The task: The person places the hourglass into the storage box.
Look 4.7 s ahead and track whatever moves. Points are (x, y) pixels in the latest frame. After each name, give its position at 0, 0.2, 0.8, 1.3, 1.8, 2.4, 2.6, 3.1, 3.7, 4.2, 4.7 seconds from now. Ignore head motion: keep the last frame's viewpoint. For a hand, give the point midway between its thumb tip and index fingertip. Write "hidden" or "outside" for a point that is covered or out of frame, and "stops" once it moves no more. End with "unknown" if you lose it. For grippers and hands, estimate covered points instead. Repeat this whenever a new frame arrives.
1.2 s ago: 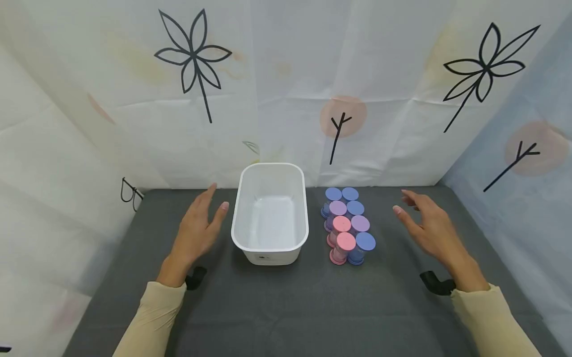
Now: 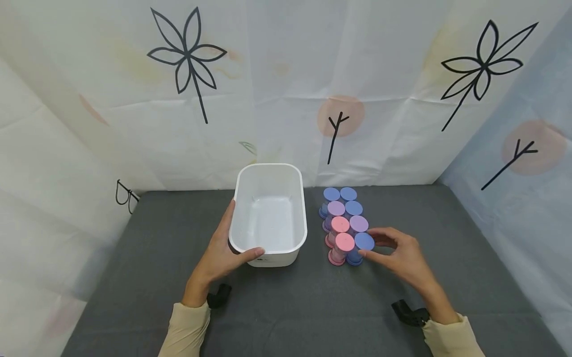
blue hourglass: (359, 249) (359, 249) (364, 248) (380, 231) (348, 198) (288, 179) (275, 178) (260, 183) (260, 189) stops
right hand: (363, 244) (362, 244) (367, 243) (384, 226) (352, 193) (288, 169) (273, 169) (255, 173) (257, 182) (258, 185) (258, 187)

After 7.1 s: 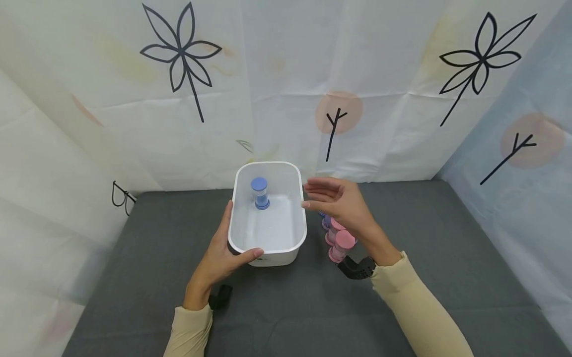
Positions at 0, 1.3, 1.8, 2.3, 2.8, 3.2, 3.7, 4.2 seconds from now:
pink hourglass: (341, 247) (341, 247) (341, 247) (341, 246) (341, 247) (344, 247) (345, 234) (324, 203)
right hand: (306, 194) (351, 240) (346, 243) (343, 244) (342, 244) (345, 243) (348, 230) (326, 198)

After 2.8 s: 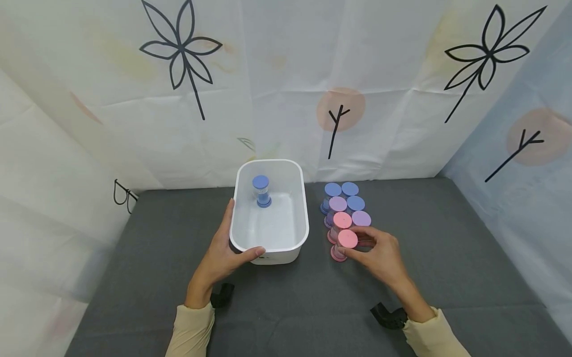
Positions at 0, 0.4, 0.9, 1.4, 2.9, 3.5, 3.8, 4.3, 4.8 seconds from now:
pink hourglass: (343, 246) (347, 246) (348, 233) (326, 202) (277, 180) (276, 185) stops
right hand: (344, 243) (348, 241) (351, 229) (328, 197) (273, 173) (273, 179) (275, 180) stops

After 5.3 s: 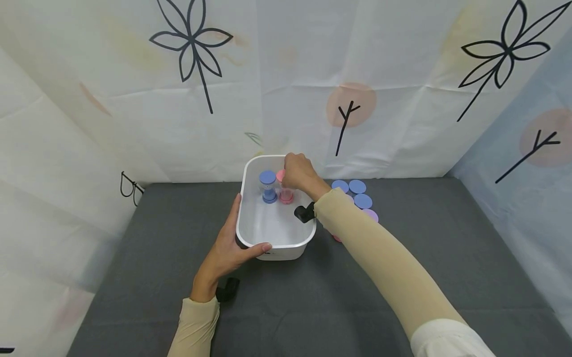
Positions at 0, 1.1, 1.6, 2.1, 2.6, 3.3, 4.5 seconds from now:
right hand: (284, 179) (283, 173) (296, 169) (334, 181) (366, 200) (376, 211) (365, 221)

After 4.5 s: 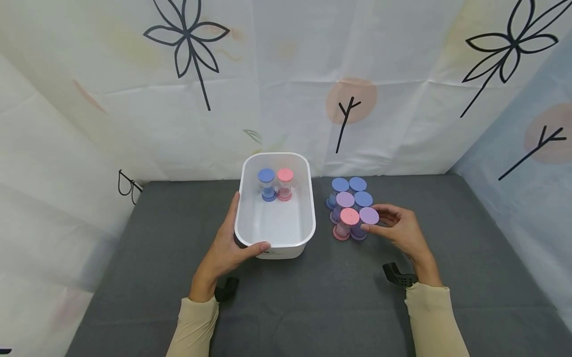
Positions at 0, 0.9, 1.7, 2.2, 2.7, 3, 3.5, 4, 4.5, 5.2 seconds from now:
purple hourglass: (364, 224) (366, 228) (372, 227) (380, 221) (377, 218) (371, 219) (358, 220) (339, 199) (298, 183) (272, 180)
right hand: (366, 219) (368, 223) (375, 221) (385, 218) (382, 213) (376, 215) (364, 215) (342, 192) (298, 174) (267, 171)

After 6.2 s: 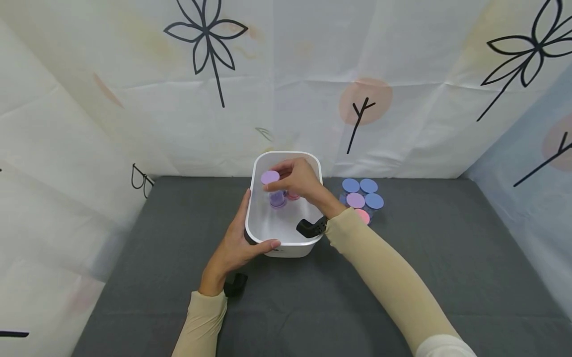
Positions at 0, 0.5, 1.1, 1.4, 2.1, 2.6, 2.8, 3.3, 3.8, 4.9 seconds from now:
right hand: (265, 182) (266, 189) (267, 191) (267, 191) (267, 192) (269, 190) (269, 190) (271, 186) (283, 182) (363, 200)

